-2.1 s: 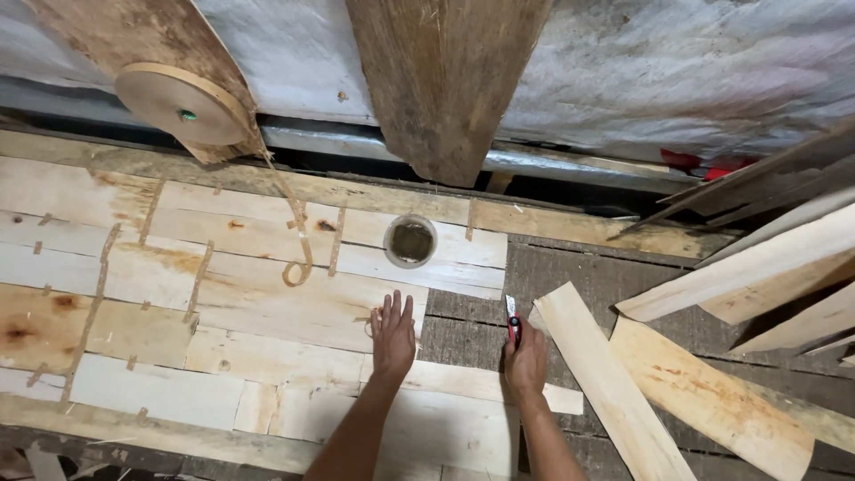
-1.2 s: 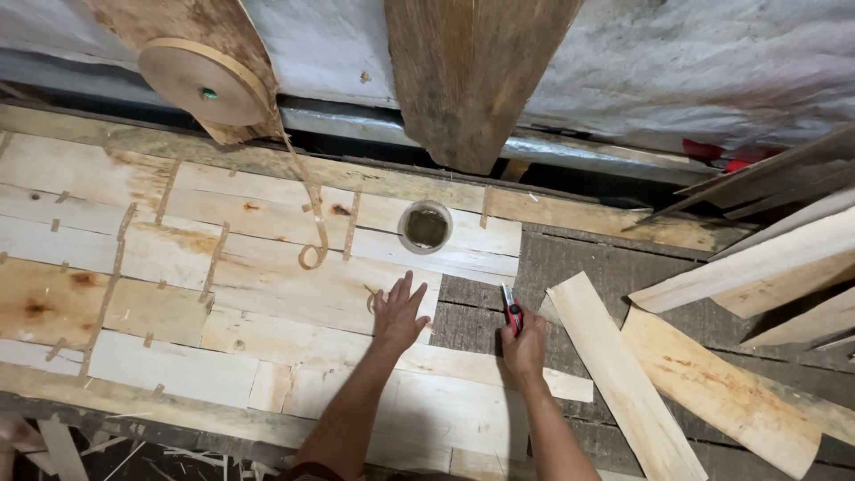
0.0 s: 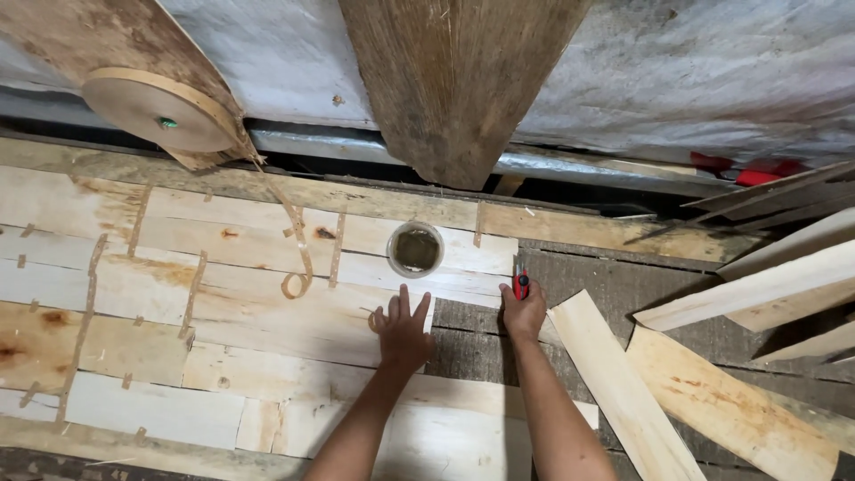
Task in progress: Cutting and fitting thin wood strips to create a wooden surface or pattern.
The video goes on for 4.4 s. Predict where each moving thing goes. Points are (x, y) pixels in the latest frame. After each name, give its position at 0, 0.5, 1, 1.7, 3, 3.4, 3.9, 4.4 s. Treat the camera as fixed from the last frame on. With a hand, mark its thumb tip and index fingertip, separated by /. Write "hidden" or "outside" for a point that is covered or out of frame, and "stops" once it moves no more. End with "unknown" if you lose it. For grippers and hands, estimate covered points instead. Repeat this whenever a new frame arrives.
red utility knife: (521, 283) (522, 281) (448, 260) (488, 283) (446, 276) (444, 276) (448, 278) (462, 280)
clear plastic cup: (414, 249) (414, 249) (413, 252) (384, 244) stops
left hand: (425, 338)/(425, 293) (427, 335)/(430, 292) (437, 330)/(427, 293) (440, 316)/(432, 285) stops
right hand: (503, 284)/(520, 282) (504, 284)/(522, 283) (434, 259)/(441, 264) (486, 292)/(489, 280) (465, 285)/(446, 265) (474, 285)/(444, 265) (478, 286)/(448, 265) (486, 292)/(465, 268)

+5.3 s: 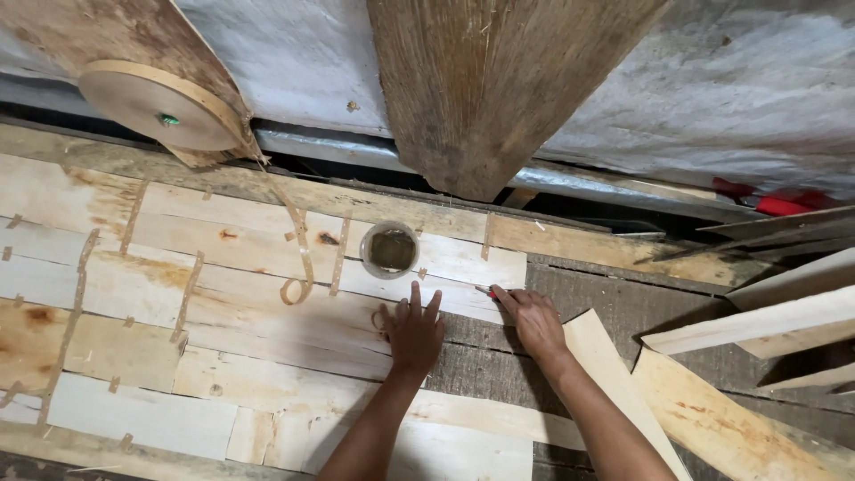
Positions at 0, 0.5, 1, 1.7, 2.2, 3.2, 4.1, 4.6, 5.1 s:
red utility knife: (494, 294) (517, 301) (564, 319) (545, 312) (536, 307) (442, 393) outside outside outside
curled piece of brown tape: (378, 321) (379, 319) (375, 318) (377, 310) (371, 313) (372, 302) (313, 385) (343, 414) (408, 439)
narrow pale wood strip: (508, 420) (508, 420) (508, 420) (508, 420) (508, 420) (508, 420) (498, 423) (495, 434) (513, 424)
left hand: (444, 323)/(438, 291) (443, 323)/(438, 291) (442, 322)/(435, 291) (426, 316)/(426, 292) (423, 324)/(429, 294) (420, 335)/(425, 304) (371, 405)/(370, 385) (398, 412)/(400, 395) (402, 408)/(407, 387)
right hand: (528, 306)/(497, 283) (540, 311)/(517, 286) (577, 325)/(559, 299) (506, 303)/(523, 299) (502, 301)/(526, 300) (434, 362)/(440, 361) (447, 423)/(459, 398) (481, 412)/(493, 391) (476, 420)/(478, 403)

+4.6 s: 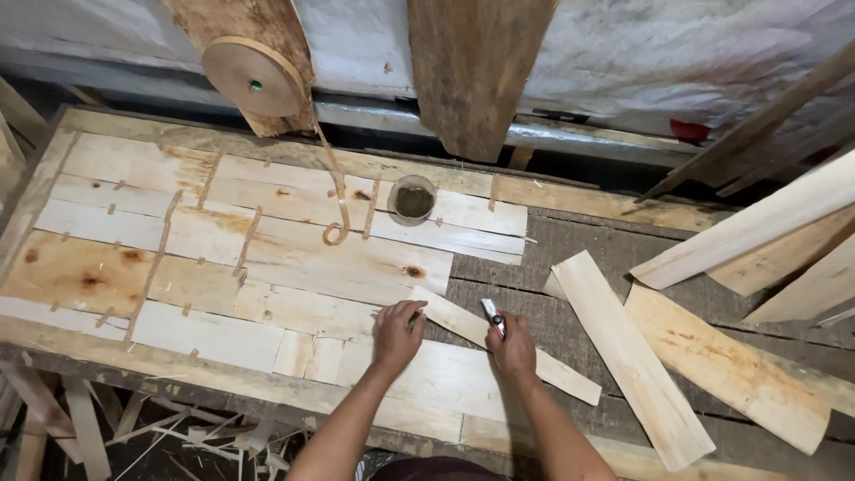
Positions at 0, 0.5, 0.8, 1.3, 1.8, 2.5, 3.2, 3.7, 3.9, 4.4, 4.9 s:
red utility knife: (496, 321) (515, 323) (498, 316) (483, 325) stops
curled piece of brown tape: (378, 315) (433, 335) (436, 330) (426, 321) (446, 307) (440, 303) (419, 312) (359, 292) (343, 293) (358, 310) (358, 310)
left hand: (422, 316)/(424, 304) (425, 307)/(430, 295) (404, 295)/(416, 285) (400, 293)/(412, 287) (438, 308)/(436, 295) (424, 302)/(432, 296) (423, 314)/(425, 316) (357, 295)/(355, 287) (358, 297)/(325, 283) (360, 302)/(351, 285) (407, 332)/(402, 308)
right hand: (493, 326)/(503, 312) (488, 329)/(490, 318) (491, 323)/(488, 314) (454, 325)/(450, 325) (465, 309)/(465, 307) (471, 305)/(470, 295) (481, 303)/(476, 305) (473, 319)/(474, 305) (461, 338)/(465, 322) (451, 346)/(459, 320) (451, 342)/(457, 318)

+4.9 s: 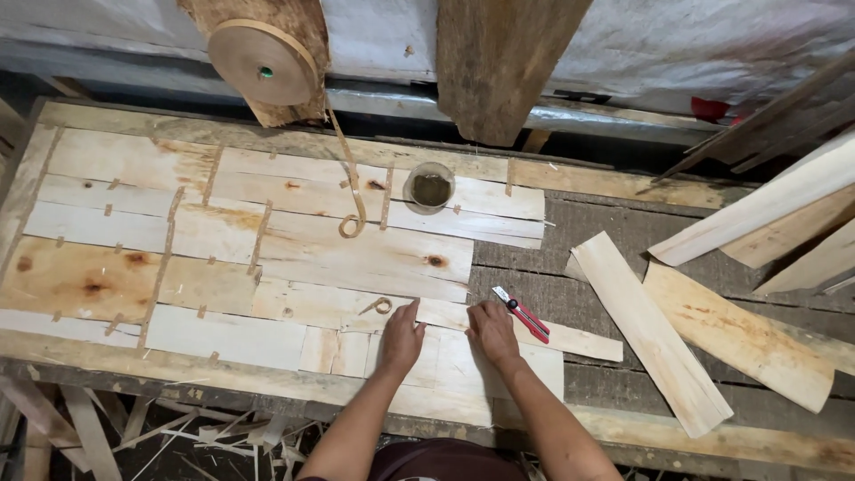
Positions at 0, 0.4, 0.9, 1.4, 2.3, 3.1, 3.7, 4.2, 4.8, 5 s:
red utility knife: (522, 314) (514, 309) (527, 295) (496, 325) (496, 323) (505, 324) (507, 326) (505, 328) (541, 334) (590, 342)
left hand: (424, 324)/(418, 300) (415, 319)/(425, 300) (419, 308)/(418, 298) (407, 307)/(406, 292) (416, 332)/(418, 317) (416, 334)/(417, 316) (417, 335)/(417, 316) (422, 333)/(418, 318) (446, 327)/(438, 328) (462, 328)/(457, 328)
right hand: (467, 332)/(472, 307) (519, 321)/(522, 300) (528, 302)/(527, 294) (484, 337)/(490, 307) (485, 339)/(492, 309) (492, 335)/(499, 306) (490, 333)/(500, 307) (491, 335)/(500, 305) (527, 345)/(527, 330) (564, 350)/(567, 336)

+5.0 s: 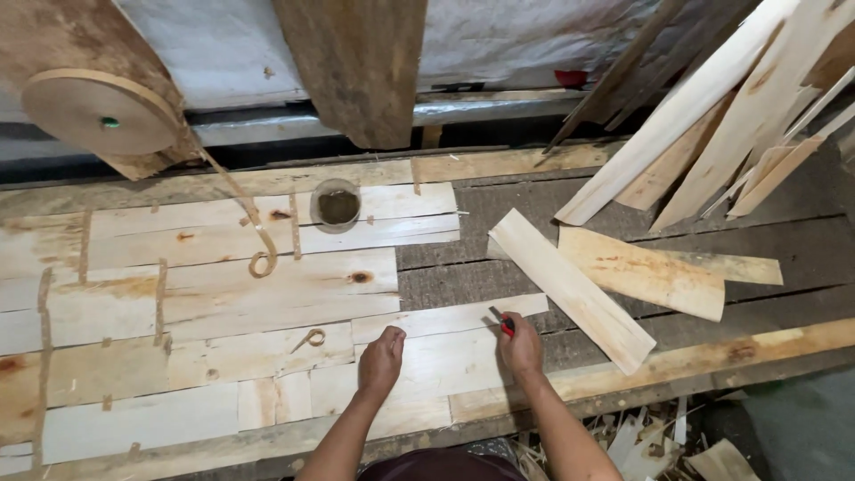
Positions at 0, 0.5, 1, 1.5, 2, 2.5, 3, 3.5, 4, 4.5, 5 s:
red utility knife: (505, 323) (567, 277) (571, 272) (512, 274) (492, 271) (514, 266) (484, 250) (471, 238) (464, 236) (466, 237) (448, 246)
wide pale wood strip: (572, 291) (561, 282) (555, 285) (512, 296) (504, 300) (506, 293) (490, 270) (484, 259) (476, 253) stops
left hand: (404, 336)/(400, 336) (445, 319)/(443, 317) (458, 307)/(454, 306) (420, 303)/(422, 304) (412, 307)/(415, 309) (414, 301)/(417, 300) (378, 288)/(369, 274) (382, 287)/(372, 266) (394, 283)/(385, 263) (388, 278)/(375, 264) (382, 269)/(373, 243)
right hand: (505, 328)/(504, 314) (556, 282)/(574, 269) (563, 275)/(567, 275) (510, 287)/(515, 282) (498, 268)/(486, 253) (528, 271)/(521, 255) (484, 255)/(479, 246) (471, 245)/(471, 237) (463, 239)/(467, 233) (467, 241)/(466, 233) (449, 247)/(441, 222)

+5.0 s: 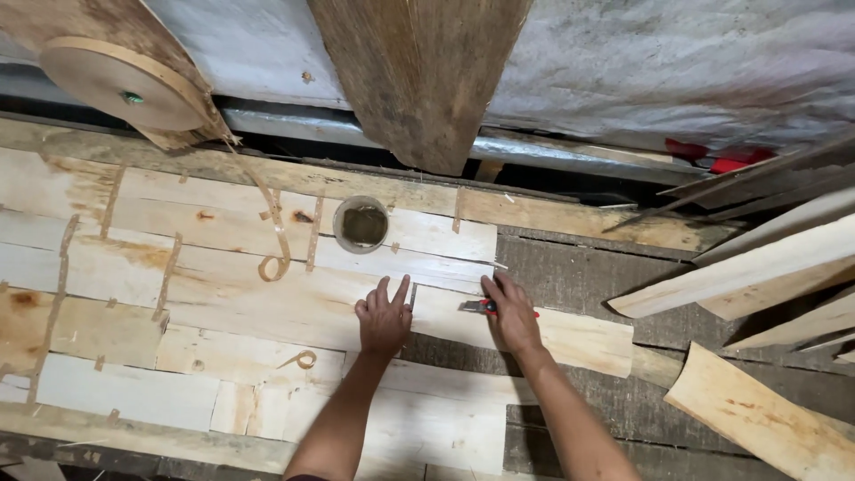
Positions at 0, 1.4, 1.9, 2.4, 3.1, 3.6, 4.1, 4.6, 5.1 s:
red utility knife: (488, 307) (484, 299) (470, 296) (444, 285) (437, 282) (435, 282) (440, 281) (448, 282) (461, 286)
left hand: (407, 307)/(404, 277) (416, 296)/(405, 272) (422, 301)/(403, 273) stops
right hand: (488, 308)/(487, 277) (480, 310)/(493, 307) (471, 303)/(474, 299) (454, 297)/(449, 279) (449, 289)/(436, 271) (445, 288)/(433, 269) (457, 286)/(437, 271) (468, 288)/(446, 269) (488, 290)/(459, 271)

